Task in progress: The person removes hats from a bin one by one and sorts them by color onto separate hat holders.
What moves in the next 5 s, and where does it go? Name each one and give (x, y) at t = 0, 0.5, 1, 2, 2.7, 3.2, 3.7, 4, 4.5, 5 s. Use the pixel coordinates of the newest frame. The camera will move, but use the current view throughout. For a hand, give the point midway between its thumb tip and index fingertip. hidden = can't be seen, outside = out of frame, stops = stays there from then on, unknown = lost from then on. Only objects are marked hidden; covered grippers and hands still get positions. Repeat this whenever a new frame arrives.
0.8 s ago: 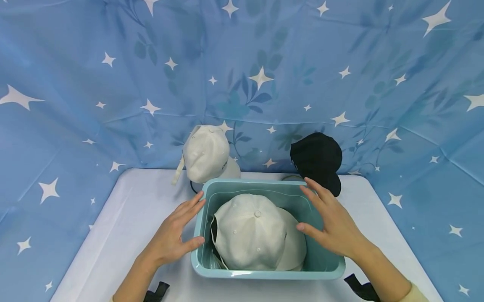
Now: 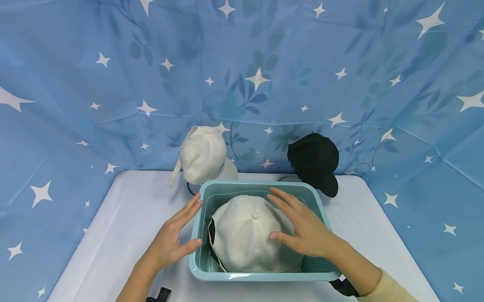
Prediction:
white baseball cap: (253, 234) (253, 234) (253, 234) (251, 235) (251, 235) (255, 235) (256, 234) (257, 232) (259, 230) (264, 227)
right hand: (272, 215) (270, 218) (268, 223) (273, 225) (277, 225) (282, 221) (281, 217) (282, 216) (286, 212) (290, 202)

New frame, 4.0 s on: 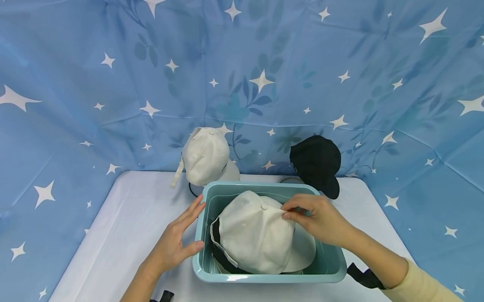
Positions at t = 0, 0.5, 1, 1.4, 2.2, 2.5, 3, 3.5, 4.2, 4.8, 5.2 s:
white baseball cap: (262, 233) (264, 231) (269, 228) (269, 218) (265, 190) (258, 176) (245, 159) (234, 142) (222, 131) (214, 141) (211, 149)
right hand: (287, 217) (290, 213) (295, 203) (297, 192) (290, 161) (282, 149) (267, 130) (255, 113) (239, 104) (229, 116) (224, 126)

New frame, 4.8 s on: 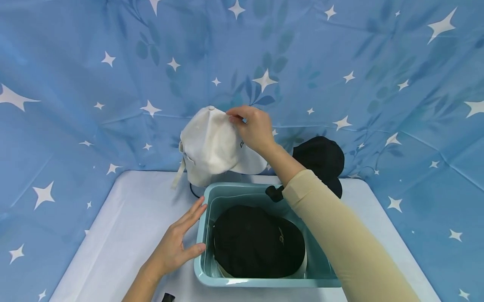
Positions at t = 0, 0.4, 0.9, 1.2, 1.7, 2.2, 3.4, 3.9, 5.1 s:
white baseball cap: (216, 142) (213, 150) (209, 154) stops
right hand: (232, 116) (226, 126) (224, 133) (223, 135) (226, 140) (232, 139) (255, 157) (263, 173) (271, 222)

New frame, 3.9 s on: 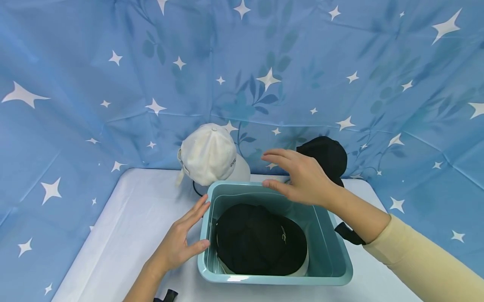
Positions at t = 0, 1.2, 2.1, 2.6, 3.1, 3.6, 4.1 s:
right hand: (267, 172) (274, 220) (264, 232) (263, 233) (264, 233) (265, 233) (268, 229)

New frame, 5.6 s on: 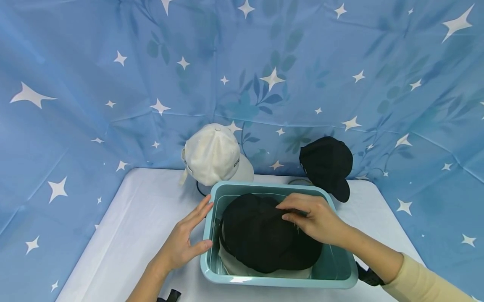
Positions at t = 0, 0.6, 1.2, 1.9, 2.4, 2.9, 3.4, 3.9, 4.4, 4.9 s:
black baseball cap: (268, 233) (273, 229) (277, 223) (284, 211) (297, 197) (311, 181) (327, 167) (337, 158) (342, 155) (345, 157)
right hand: (285, 216) (292, 211) (298, 205) (305, 189) (324, 176) (343, 163) (364, 146) (376, 137) (380, 132) (381, 134)

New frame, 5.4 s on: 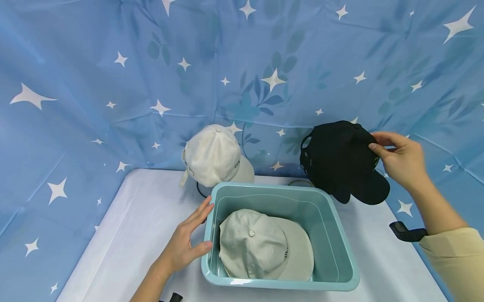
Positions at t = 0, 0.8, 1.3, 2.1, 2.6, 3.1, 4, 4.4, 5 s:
black baseball cap: (346, 161) (339, 165) (336, 166) (331, 167) stops
right hand: (378, 140) (370, 146) (367, 150) (362, 155) (367, 153) (368, 153) (336, 179) (318, 193) (303, 205)

